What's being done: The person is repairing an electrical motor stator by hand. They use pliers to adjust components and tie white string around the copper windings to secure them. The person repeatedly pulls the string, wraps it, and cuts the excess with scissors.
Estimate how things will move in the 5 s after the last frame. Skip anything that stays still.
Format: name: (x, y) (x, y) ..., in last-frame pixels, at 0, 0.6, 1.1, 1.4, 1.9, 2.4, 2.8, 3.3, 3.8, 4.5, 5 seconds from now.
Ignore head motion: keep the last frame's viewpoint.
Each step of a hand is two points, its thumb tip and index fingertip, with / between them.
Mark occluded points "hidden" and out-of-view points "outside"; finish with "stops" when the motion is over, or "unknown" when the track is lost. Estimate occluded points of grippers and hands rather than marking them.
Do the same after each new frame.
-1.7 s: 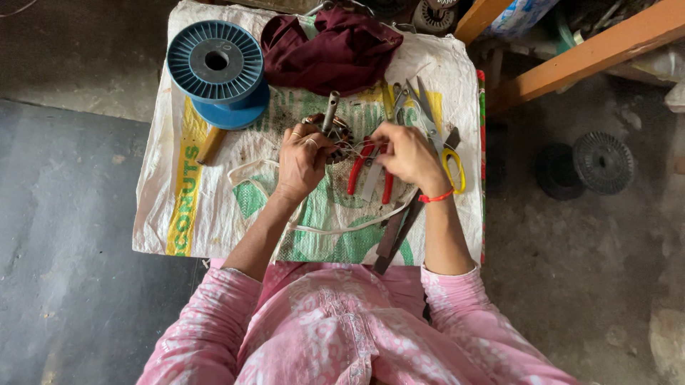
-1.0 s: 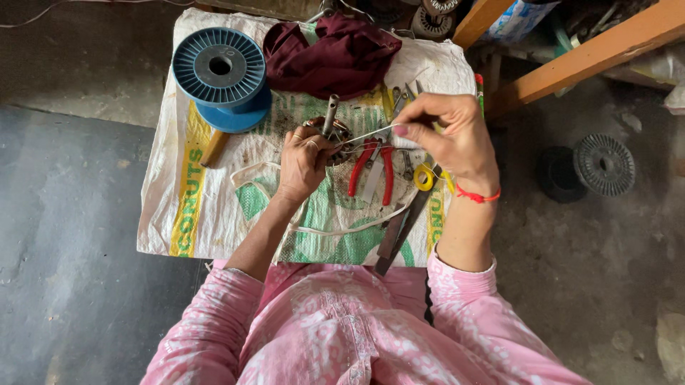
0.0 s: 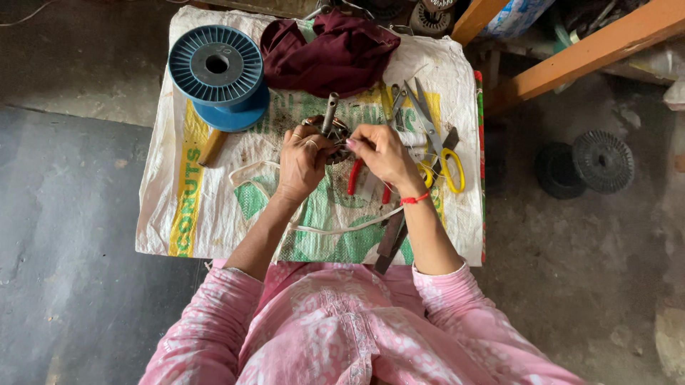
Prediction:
white binding string: (344, 144) (343, 126) (342, 131) (343, 147) (344, 145) (341, 147) (339, 147) (338, 136) (338, 128) (345, 134) (347, 128)
left hand: (329, 149)/(331, 147) (329, 146)/(327, 128) (333, 147)/(337, 138) (335, 146)/(337, 137) (333, 147)/(337, 135) (336, 153)/(336, 133) (335, 152)/(336, 137) (333, 152)/(335, 137) (335, 150)/(337, 139) (335, 146)/(334, 130) (335, 151)/(338, 140)
right hand: (348, 143)/(356, 150) (354, 119)/(353, 130) (350, 125)/(353, 136) (347, 148)/(353, 160) (352, 150)/(353, 144) (350, 151)/(352, 153) (345, 150)/(354, 153) (342, 138)/(361, 151) (336, 111)/(347, 129) (360, 131)/(360, 149) (359, 108)/(362, 129)

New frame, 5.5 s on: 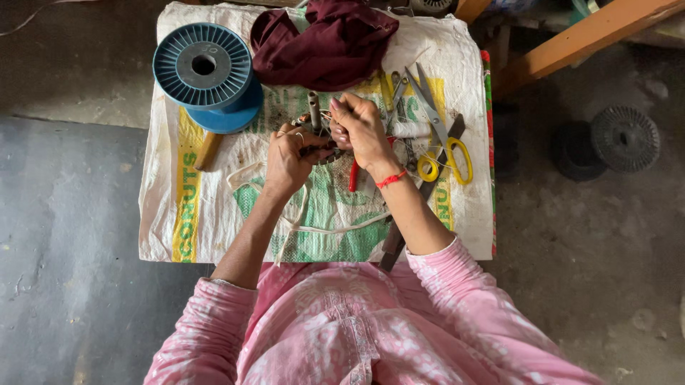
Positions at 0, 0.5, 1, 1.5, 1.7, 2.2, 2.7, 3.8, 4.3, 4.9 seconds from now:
white binding string: (327, 121) (317, 130) (344, 144) (355, 139) (352, 140) (347, 143) (344, 145) (339, 151) stops
left hand: (327, 154)/(327, 140) (320, 145)/(317, 146) (325, 140)/(325, 141) (324, 143)/(322, 140) (325, 142)/(322, 140) (326, 143)/(322, 139) (324, 142)/(323, 139) (325, 147)/(325, 139) stops
right hand: (333, 102)/(339, 121) (311, 118)/(324, 134) (297, 240)/(321, 223) (382, 126)/(388, 125) (385, 125)/(387, 123) (367, 131)/(377, 140) (359, 167)/(362, 172) (340, 162)/(346, 165) (336, 159)/(342, 166) (336, 159)/(339, 163)

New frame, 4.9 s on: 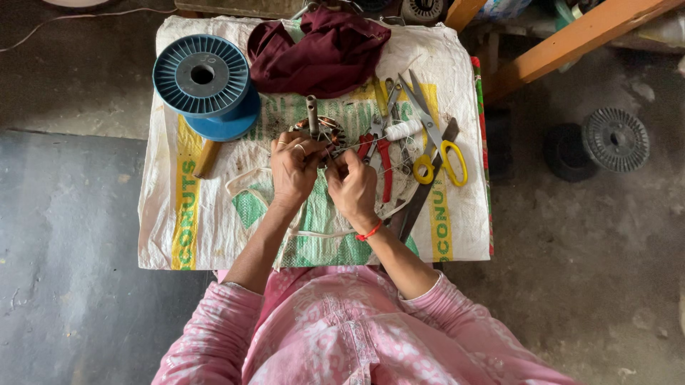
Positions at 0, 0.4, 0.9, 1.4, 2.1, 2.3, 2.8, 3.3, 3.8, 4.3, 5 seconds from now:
white binding string: (333, 155) (330, 154) (332, 153) (331, 152) (326, 134) (325, 135) (325, 125) (370, 108) (384, 135) (339, 142) (332, 144)
right hand: (333, 162)/(336, 166) (332, 170)/(329, 164) (340, 170)/(337, 167) (339, 165)/(335, 164) (326, 130)/(334, 129) (325, 133)/(333, 132) (326, 109)/(336, 111) (503, 29)/(501, 44) (558, 53)/(548, 65) (355, 120)/(354, 105) (344, 135)/(345, 136)

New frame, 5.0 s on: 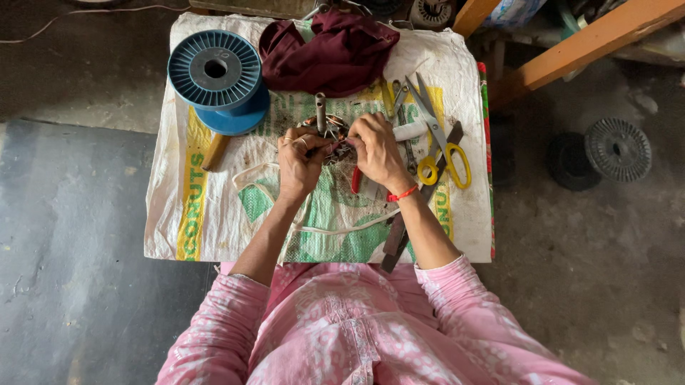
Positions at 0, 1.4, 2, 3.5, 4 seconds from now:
white binding string: (340, 144) (347, 163) (345, 141) (358, 150) (354, 146)
right hand: (353, 136)/(354, 138) (359, 170)/(363, 168) (347, 167)/(358, 148) (379, 149)/(386, 141) (378, 127)/(378, 124)

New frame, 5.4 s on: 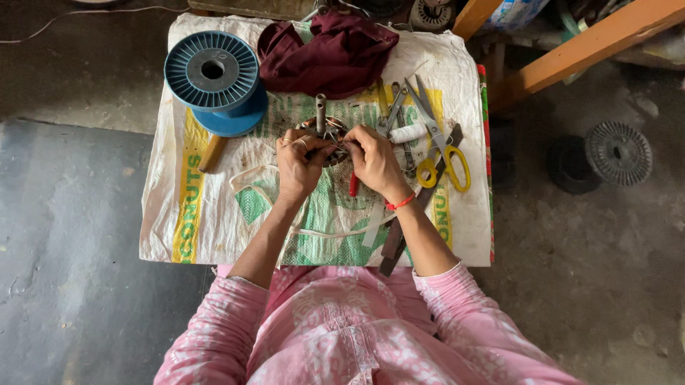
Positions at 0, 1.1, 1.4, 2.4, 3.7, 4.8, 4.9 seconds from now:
white binding string: (339, 143) (340, 147) (339, 148) (341, 153) (354, 159) (346, 151) (346, 149)
right hand: (349, 143)/(350, 140) (357, 151)/(349, 145) (354, 154)/(345, 147) (346, 159)/(350, 162) (364, 163)/(362, 166) (339, 186)/(342, 181) (339, 187)/(339, 180)

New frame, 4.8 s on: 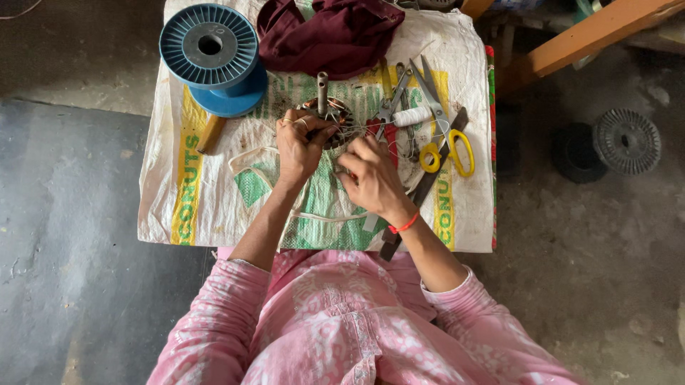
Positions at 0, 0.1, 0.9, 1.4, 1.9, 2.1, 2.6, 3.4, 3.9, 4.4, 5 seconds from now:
white binding string: (349, 135) (349, 134) (359, 136) (365, 137) (376, 156) (409, 127) (402, 142) (360, 128) (383, 156) (346, 133) (345, 117)

